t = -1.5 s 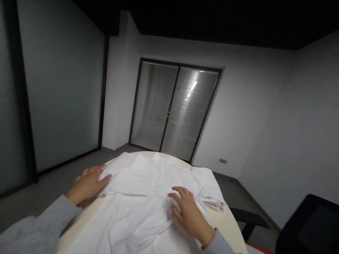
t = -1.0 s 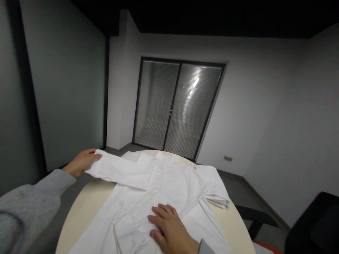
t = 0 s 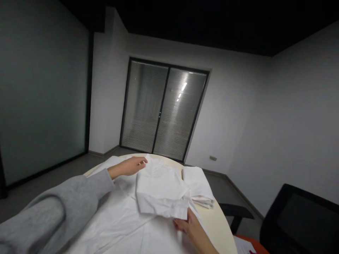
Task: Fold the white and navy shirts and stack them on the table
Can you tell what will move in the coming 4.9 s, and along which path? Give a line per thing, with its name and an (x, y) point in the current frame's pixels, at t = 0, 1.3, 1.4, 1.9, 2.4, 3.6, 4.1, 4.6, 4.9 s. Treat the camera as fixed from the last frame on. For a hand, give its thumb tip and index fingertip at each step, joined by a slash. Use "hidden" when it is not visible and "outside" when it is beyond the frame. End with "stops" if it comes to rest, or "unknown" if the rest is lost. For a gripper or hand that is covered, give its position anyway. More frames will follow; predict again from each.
white button-up shirt: (146, 208) (145, 213) (143, 215) (141, 222) (142, 228) (144, 229) (141, 223) (143, 216) (152, 207)
left hand: (145, 166)/(147, 165) (136, 218)/(146, 207) (136, 253)/(150, 234) (125, 221)/(130, 207) (123, 182)/(121, 173) (96, 224)/(95, 219) (92, 219)/(92, 217) unknown
right hand: (174, 214)/(173, 206) (187, 237)/(184, 238) (187, 237)/(185, 238) (189, 245)/(187, 246) (189, 246)/(186, 248) (204, 223)/(206, 231) (194, 191)/(190, 189) (198, 201)/(192, 197) (186, 179)/(186, 177)

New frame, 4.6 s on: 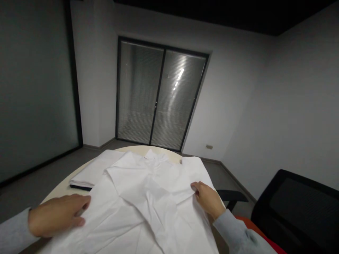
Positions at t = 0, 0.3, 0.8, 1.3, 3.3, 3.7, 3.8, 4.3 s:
white button-up shirt: (143, 210) (151, 202) (154, 188) (154, 190) (153, 220) (143, 225) stops
right hand: (199, 192)/(192, 189) (187, 171)/(186, 169) (165, 158)/(169, 154) (165, 159)/(167, 159) unknown

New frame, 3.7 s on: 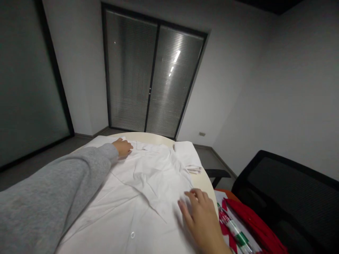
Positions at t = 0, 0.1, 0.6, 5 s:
left hand: (132, 152)/(132, 153) (125, 153)/(125, 155) unknown
right hand: (185, 205)/(186, 198) (174, 192)/(177, 192) (189, 199)/(186, 197) unknown

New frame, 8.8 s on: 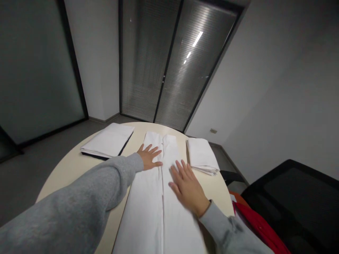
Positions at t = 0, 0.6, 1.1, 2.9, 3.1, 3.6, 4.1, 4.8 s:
white button-up shirt: (162, 194) (158, 185) (160, 184) hidden (162, 206) (159, 209) (161, 209) (157, 212)
left hand: (162, 164)/(162, 151) (154, 138)/(149, 132) unknown
right hand: (171, 188)/(170, 172) (178, 145)/(179, 141) (178, 139)/(179, 140) unknown

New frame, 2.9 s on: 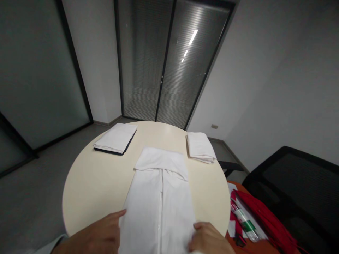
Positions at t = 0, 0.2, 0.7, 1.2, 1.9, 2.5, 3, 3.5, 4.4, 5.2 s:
white button-up shirt: hidden (164, 183) (162, 185) (164, 185) (161, 189) (158, 193) (157, 190) (161, 192) (151, 192) (147, 199)

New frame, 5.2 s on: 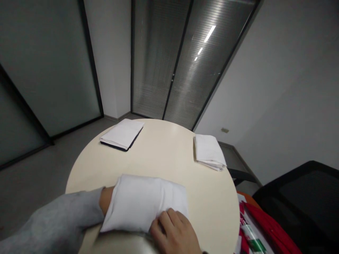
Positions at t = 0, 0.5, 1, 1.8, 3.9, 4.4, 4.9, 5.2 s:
white button-up shirt: (147, 203) (153, 199) (151, 204) (150, 201) (209, 145) (213, 147) stops
right hand: (155, 221)/(154, 223) (151, 225)/(147, 222) (164, 250)/(158, 235) (138, 224)/(155, 194) (214, 141)/(218, 142) (181, 142)/(181, 135) (158, 159)/(155, 155) (158, 159)/(155, 156)

